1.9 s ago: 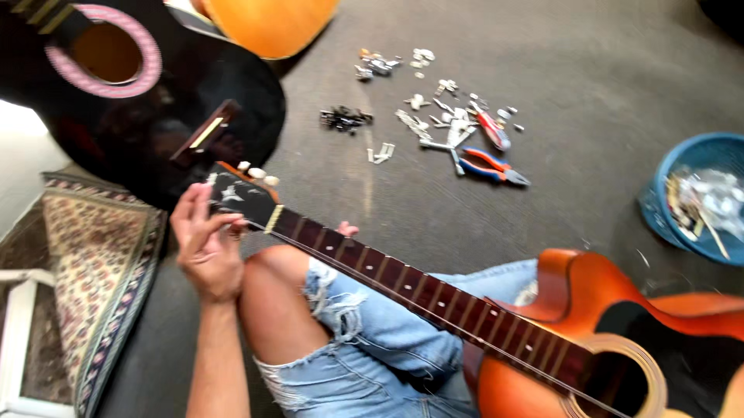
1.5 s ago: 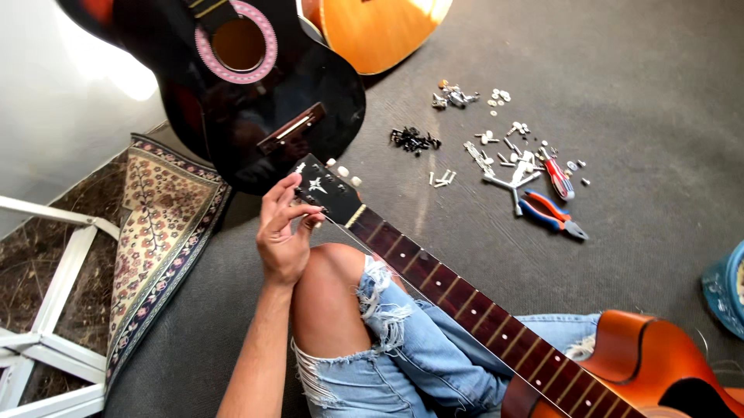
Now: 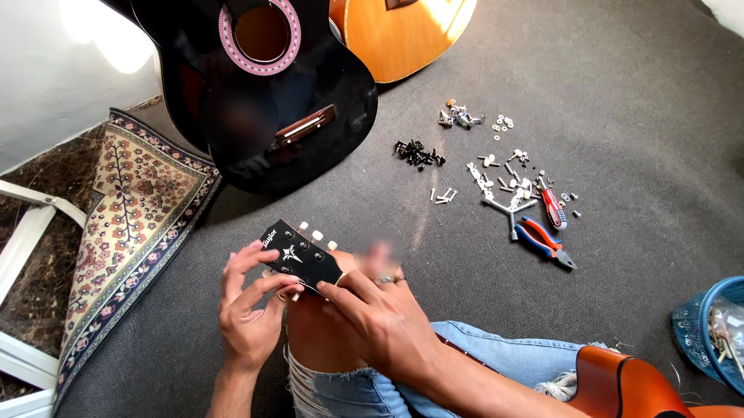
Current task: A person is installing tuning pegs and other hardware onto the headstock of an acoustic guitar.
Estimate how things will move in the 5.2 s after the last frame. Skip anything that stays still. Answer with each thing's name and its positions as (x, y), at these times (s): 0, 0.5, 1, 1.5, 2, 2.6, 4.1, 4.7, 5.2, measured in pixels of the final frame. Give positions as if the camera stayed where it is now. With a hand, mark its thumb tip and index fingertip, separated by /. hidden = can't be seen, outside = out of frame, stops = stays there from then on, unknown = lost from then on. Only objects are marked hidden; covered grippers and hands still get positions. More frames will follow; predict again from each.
orange sunburst acoustic guitar: (305, 260) (295, 255) (292, 257) (288, 253) (283, 253) (285, 255) (289, 245) stops
metal guitar string: (312, 289) (306, 279) (303, 277) (300, 269) (290, 273) (303, 264) (302, 266) (306, 271) (302, 272)
left hand: (294, 283)/(295, 279) (298, 280)/(295, 271) (291, 277)/(289, 271) (292, 277)/(293, 268) (289, 281)/(286, 277) (292, 283)/(289, 280) (298, 275)/(292, 261) (298, 267)/(300, 263) (287, 271)/(293, 264)
right hand: (330, 306)/(322, 285) (316, 287)/(319, 283) (319, 283)/(318, 279) (317, 281)/(309, 270) (299, 282)/(295, 276) (312, 267)/(309, 263) (315, 264)/(315, 264) (323, 267)/(331, 276) (320, 267)/(327, 278)

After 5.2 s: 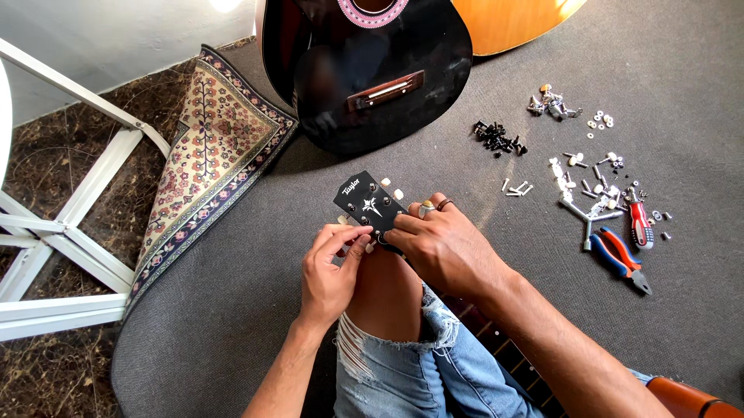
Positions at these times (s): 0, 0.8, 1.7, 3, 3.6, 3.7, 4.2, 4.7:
orange sunburst acoustic guitar: (372, 208) (373, 208) (396, 205) (390, 204) stops
metal guitar string: (380, 240) (387, 239) (411, 237) (403, 234) (403, 236) (401, 237) (403, 237) (399, 232)
left hand: (367, 236)/(373, 231) (383, 233)/(380, 233) (389, 235)/(383, 232) (380, 246)/(388, 245) (380, 250)/(384, 252) (377, 245)/(395, 258) (386, 254)/(388, 246) (384, 245)/(386, 235)
right hand: (399, 239)/(404, 251) (405, 236)/(412, 248) (422, 245)/(418, 240) (417, 243)/(411, 240) (417, 244)/(412, 241) (414, 244)/(410, 242) (417, 247)/(413, 244) (418, 236)/(417, 239)

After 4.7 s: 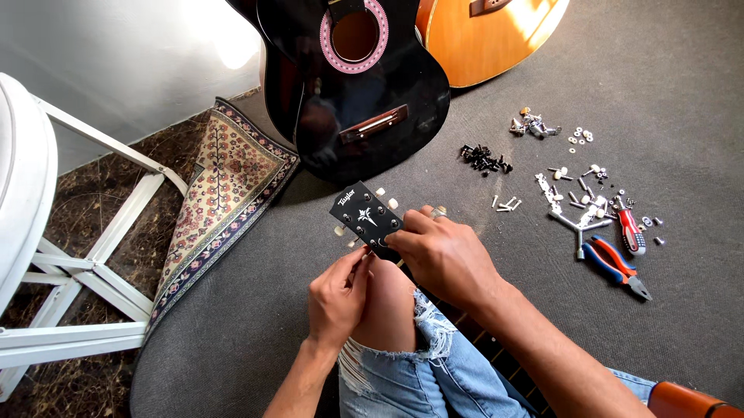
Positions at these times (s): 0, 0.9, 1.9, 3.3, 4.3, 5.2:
right hand: (396, 246)/(396, 249) (398, 248)/(403, 258) (395, 254)/(395, 254) (384, 254)/(393, 249) stops

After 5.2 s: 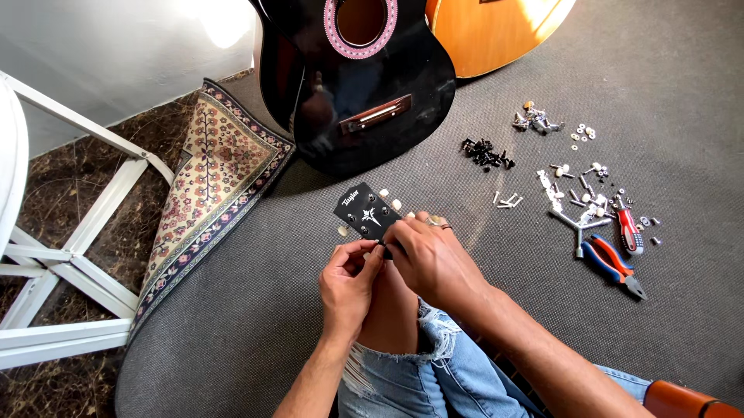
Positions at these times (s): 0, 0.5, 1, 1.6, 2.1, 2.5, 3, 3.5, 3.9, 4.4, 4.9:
orange sunburst acoustic guitar: (370, 215) (368, 213) (365, 213) (365, 213) (364, 213) (366, 213) (365, 214) (368, 212) (379, 211) (385, 209) (398, 217)
left hand: (382, 250)/(376, 245) (381, 247)/(376, 243) (376, 250)/(374, 244) (376, 250)/(373, 243) (373, 249)/(373, 244) (374, 247)/(373, 241) (373, 248)/(372, 242) (373, 242)/(374, 236) (368, 222)/(373, 219) (381, 232)/(377, 238) (386, 227)/(382, 230)
right hand: (394, 253)/(398, 249) (397, 244)/(393, 242) (399, 246)/(389, 245) (388, 247)/(390, 241) (385, 249)/(389, 244) (390, 246)/(394, 244) (383, 248)/(395, 247) (381, 246)/(395, 249) (383, 244)/(395, 247) (383, 250)/(393, 249) (409, 266)/(408, 248)

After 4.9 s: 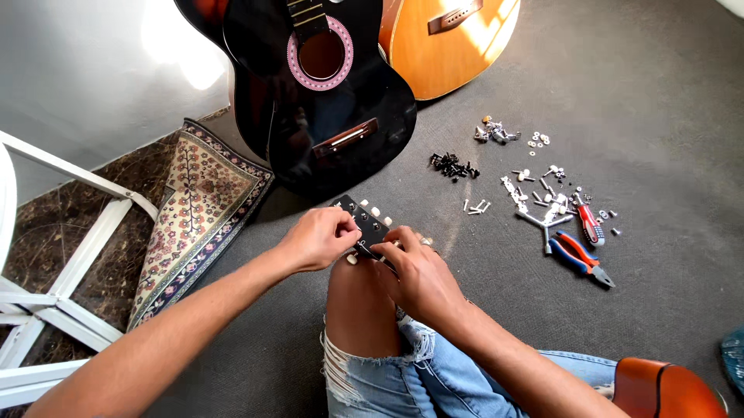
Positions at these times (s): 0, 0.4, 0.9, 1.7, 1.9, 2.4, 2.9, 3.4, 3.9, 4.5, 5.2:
orange sunburst acoustic guitar: (367, 226) (367, 223) (362, 219) (362, 222) (362, 222) (365, 221) (369, 219) (356, 212) (355, 212) (365, 221) (363, 219)
left hand: (356, 236)/(354, 240) (357, 234)/(357, 231) (356, 229)/(357, 228) (353, 230)/(357, 229) (353, 234)/(355, 234) (358, 233)/(357, 234) (363, 231)/(369, 225) (357, 232)/(360, 229) (354, 234)/(355, 233) stops
right hand: (381, 270)/(379, 254) (376, 260)/(378, 254) (369, 261)/(370, 248) (369, 255)/(371, 250) (375, 252)/(373, 247) (374, 252)/(370, 245) (374, 256)/(375, 249) (365, 239)/(368, 236) (364, 239)/(369, 237) (379, 256)/(384, 254) (380, 252)/(367, 245)

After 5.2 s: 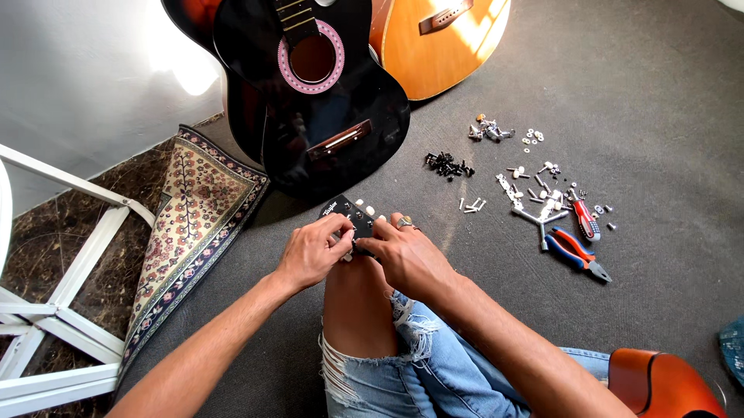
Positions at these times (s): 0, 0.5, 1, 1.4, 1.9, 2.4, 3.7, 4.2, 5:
orange sunburst acoustic guitar: (357, 221) (360, 219) (351, 216) (348, 224) (406, 259) (474, 219) (487, 269) (500, 280) (466, 236)
red and blue pliers: (578, 254) (578, 254) (578, 254) (578, 254) (578, 254) (578, 254) (588, 203) (659, 209) (436, 143)
metal guitar string: (355, 242) (360, 238) (356, 233) (358, 240) (478, 229) stops
left hand: (353, 231)/(350, 236) (356, 230)/(356, 233) (351, 234)/(354, 234) (344, 259)/(338, 257) (356, 254)/(350, 250) (409, 199)/(409, 203) (397, 207)/(394, 211) (401, 202)/(402, 208) (396, 202)/(393, 205)
right hand: (375, 254)/(362, 247) (377, 250)/(365, 251) (365, 250)/(361, 239) (369, 247)/(364, 237) (408, 279)/(414, 254) (469, 248)/(472, 215) (569, 220)/(588, 213) (688, 241)/(615, 202) (471, 143)/(426, 133)

